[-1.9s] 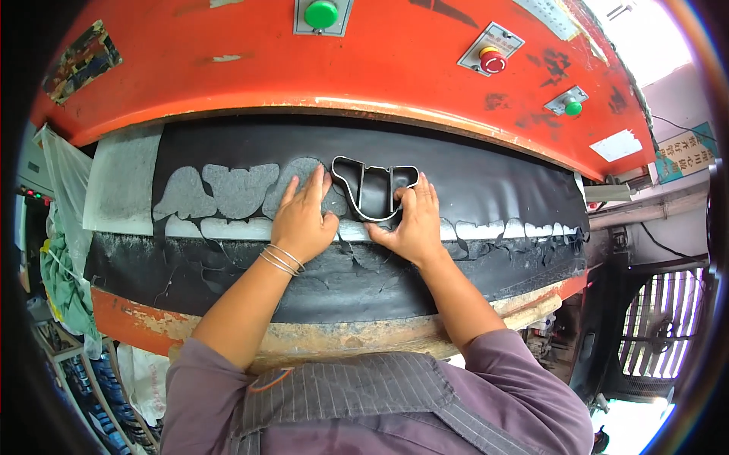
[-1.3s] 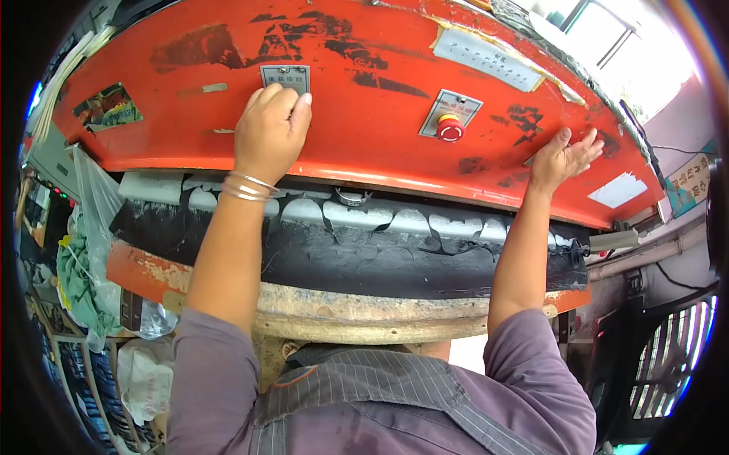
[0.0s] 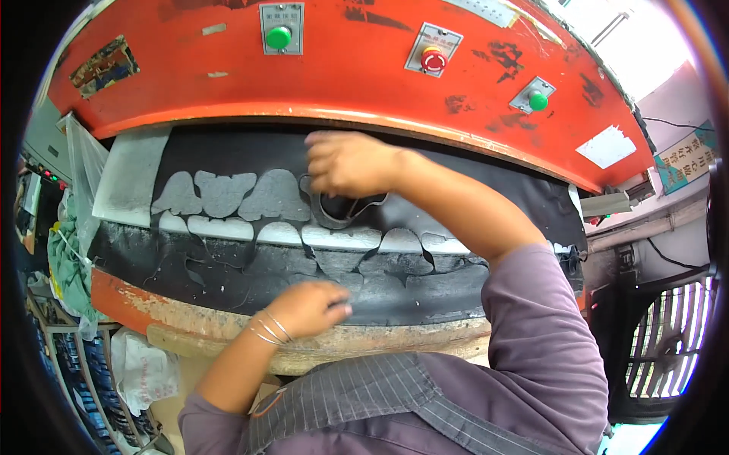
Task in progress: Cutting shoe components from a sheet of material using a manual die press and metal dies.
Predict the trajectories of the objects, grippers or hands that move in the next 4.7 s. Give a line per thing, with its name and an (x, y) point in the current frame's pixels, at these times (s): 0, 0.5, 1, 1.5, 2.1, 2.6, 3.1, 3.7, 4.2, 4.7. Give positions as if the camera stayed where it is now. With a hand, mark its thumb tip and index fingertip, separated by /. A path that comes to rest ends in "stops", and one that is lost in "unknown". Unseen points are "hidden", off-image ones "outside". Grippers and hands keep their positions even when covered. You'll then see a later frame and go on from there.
metal cutting die: (345, 202) (400, 195) (401, 196) (421, 214) (421, 214) (421, 214) (388, 211) (441, 200) (449, 204) (467, 225)
sliding press table with wooden front rail: (336, 339) (336, 339) (336, 339) (336, 339) (364, 307) (348, 315) (324, 330) (381, 329) stops
left hand: (346, 309)/(346, 284) (361, 228)/(352, 188) (355, 225)/(349, 201) (338, 195)/(326, 176) (361, 328)/(351, 327) (359, 339)/(350, 339) (333, 341)/(348, 312) (400, 214)/(394, 196) (401, 218)/(399, 202) (313, 141)/(308, 156)
right hand: (335, 185)/(329, 179) (417, 211)/(428, 186) (419, 232)/(424, 200) (491, 188)/(512, 162) (392, 346)/(387, 315) (391, 347)/(383, 327) (397, 182)/(391, 177) (437, 228)/(459, 192) (435, 234)/(456, 208) (548, 180)/(585, 162)

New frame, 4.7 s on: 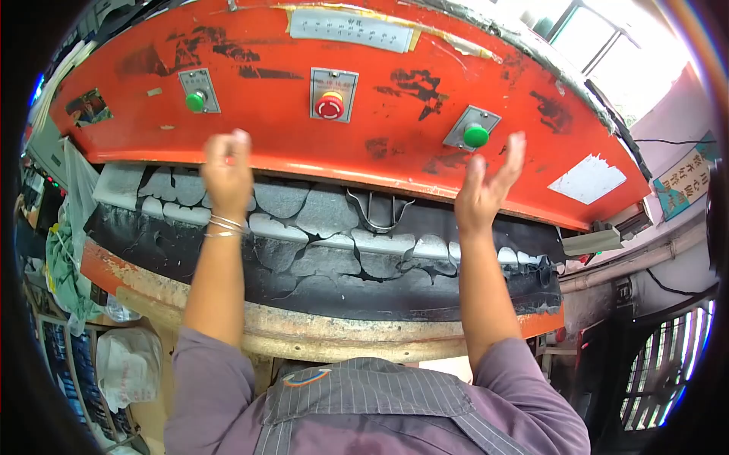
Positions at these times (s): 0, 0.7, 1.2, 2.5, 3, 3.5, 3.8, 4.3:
metal cutting die: (379, 209) (384, 201) (386, 196) (431, 203) (432, 209) stops
sliding press table with wooden front rail: (325, 330) (333, 313) (325, 332) (350, 346) (350, 346) (350, 346) (370, 307) (338, 342)
left hand: (244, 136)/(243, 149) (347, 330)/(341, 326) (351, 321)/(340, 324) (399, 223)/(397, 205) (336, 174)/(324, 162) (270, 158)/(259, 174) (384, 312)/(377, 308) (401, 340)/(390, 337)
right hand: (464, 158)/(510, 135) (362, 348)/(358, 323) (359, 211)/(352, 208) (448, 236)/(451, 205) (453, 214)/(470, 179) (432, 225)/(442, 215) (402, 325)/(397, 309) (428, 279)/(422, 247)

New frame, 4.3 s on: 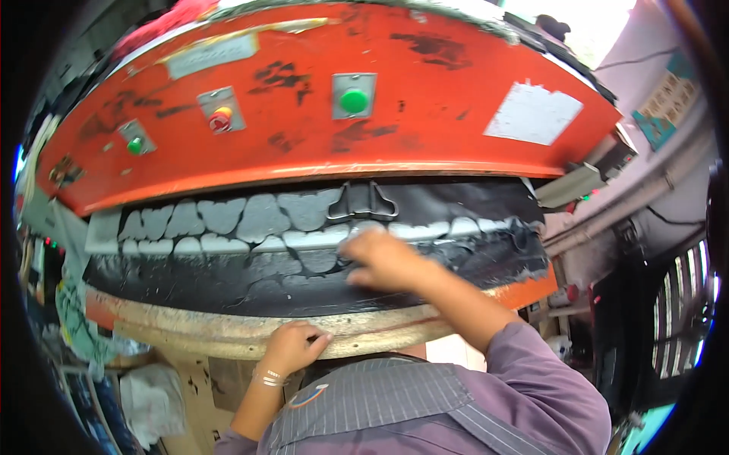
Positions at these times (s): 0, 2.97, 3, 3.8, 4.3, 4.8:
metal cutting die: (362, 204) (406, 218) (405, 218) (413, 216) hidden hidden
sliding press table with wooden front rail: (302, 331) (324, 335) (324, 335) (324, 335) (324, 335) (333, 282)
left hand: (332, 337)/(325, 333) (373, 237)/(360, 207) (374, 239)/(361, 209) (271, 213)/(244, 192) (146, 194)/(130, 178) (360, 292)/(355, 287)
right hand: (356, 279)/(347, 248) (399, 244)/(421, 214) (399, 245)/(421, 215) (405, 240)/(434, 201) (346, 176)/(364, 152) (386, 302)/(386, 283)

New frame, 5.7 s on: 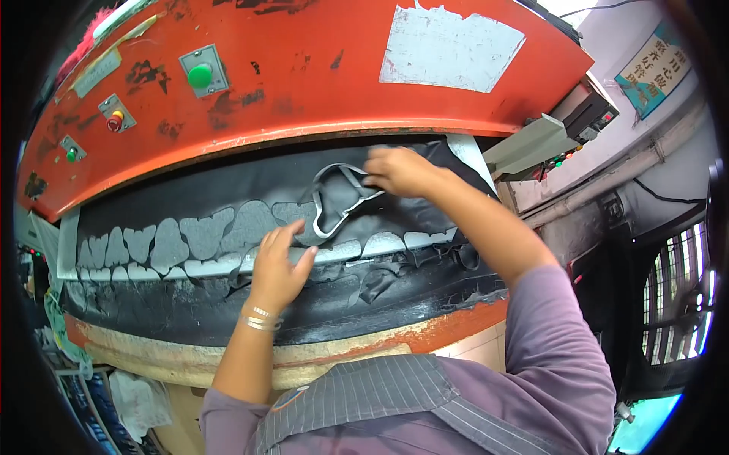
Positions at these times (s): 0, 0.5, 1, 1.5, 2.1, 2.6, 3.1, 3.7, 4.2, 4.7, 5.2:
metal cutting die: (344, 199) (373, 208) (380, 215) (374, 216) hidden hidden (374, 195) (426, 202) (422, 218) (428, 218) (424, 187)
sliding press table with wooden front rail: (285, 359) (285, 359) (285, 359) (285, 359) (285, 359) (270, 308) (320, 334) (316, 371) stops
left hand: (310, 252)/(303, 225) (341, 244)/(327, 215) (347, 247)/(338, 228) (317, 246)/(298, 219) (72, 219)/(62, 211) (280, 326)/(279, 323) (343, 318)/(339, 300) (388, 247)/(377, 223) (390, 242)/(379, 208) (394, 243)/(383, 209) (91, 223)/(77, 223)
right hand: (367, 183)/(375, 176) (402, 236)/(400, 201) (411, 243)/(408, 208) (409, 239)/(417, 198) (189, 173)/(202, 146) (307, 339)/(301, 321) (327, 217)/(325, 211) (449, 201)/(452, 200) (428, 254)/(445, 223) (431, 250)/(448, 222) (245, 248)/(245, 187)

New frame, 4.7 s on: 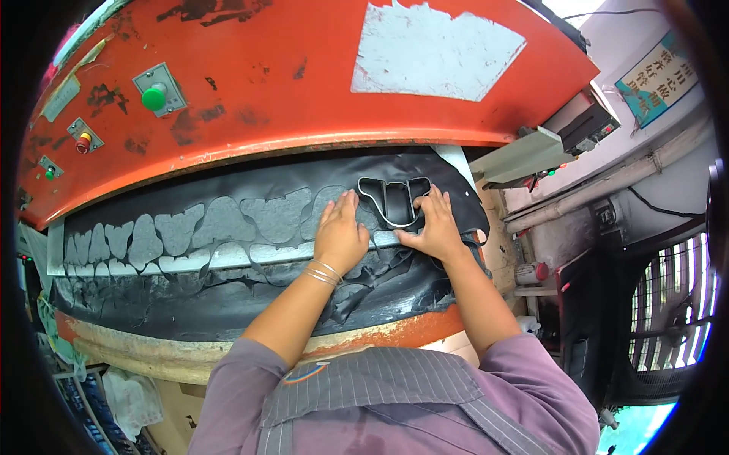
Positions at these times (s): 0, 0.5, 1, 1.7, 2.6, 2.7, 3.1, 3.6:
metal cutting die: (395, 200) (388, 168) (388, 168) (388, 168) (378, 202) (372, 202) (405, 181) (444, 206)
sliding press table with wooden front rail: (279, 353) (279, 353) (279, 353) (298, 307) (421, 317) stops
left hand: (359, 226)/(348, 191) (75, 212)/(63, 214) (139, 245)/(142, 245) (290, 296)/(283, 298) (399, 309)/(399, 280) (404, 309)/(406, 279) (363, 288)/(363, 271) (397, 189)/(396, 179)
right hand: (398, 233)/(415, 205) (202, 228)/(201, 169) (241, 269)/(245, 237) (327, 253)/(328, 248) (350, 185)/(344, 186) (341, 190)/(335, 191) (406, 149)/(401, 146) (465, 192)/(467, 194)

